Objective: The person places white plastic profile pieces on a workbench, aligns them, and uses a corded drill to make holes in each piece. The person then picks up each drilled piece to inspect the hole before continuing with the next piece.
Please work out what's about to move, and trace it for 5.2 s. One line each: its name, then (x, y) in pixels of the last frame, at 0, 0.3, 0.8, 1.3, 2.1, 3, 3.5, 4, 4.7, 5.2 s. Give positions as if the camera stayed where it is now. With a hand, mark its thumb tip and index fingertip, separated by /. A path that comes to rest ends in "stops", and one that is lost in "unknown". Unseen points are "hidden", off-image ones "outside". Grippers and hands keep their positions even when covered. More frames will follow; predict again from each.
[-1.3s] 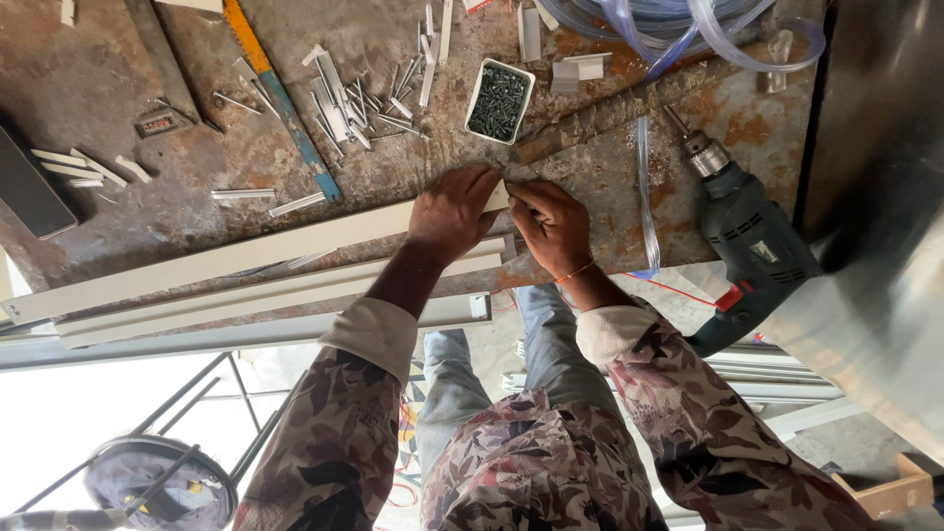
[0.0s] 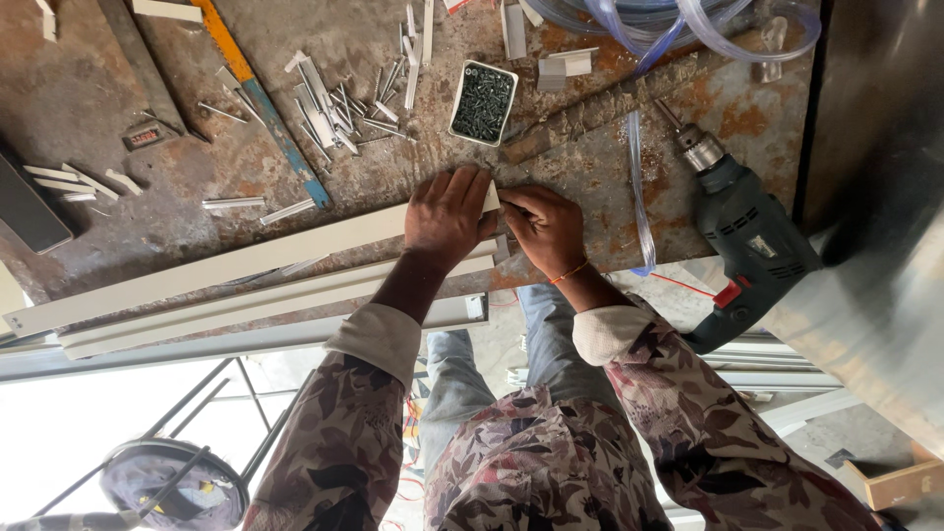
right hand: (503, 203)/(503, 190) (504, 203)/(502, 191) (518, 202)/(516, 164) (502, 193)/(510, 183) (504, 197)/(512, 180) (499, 192)/(508, 176) (500, 191)/(506, 177) (519, 246)/(508, 234) (601, 125)/(600, 118) (651, 171)/(657, 169)

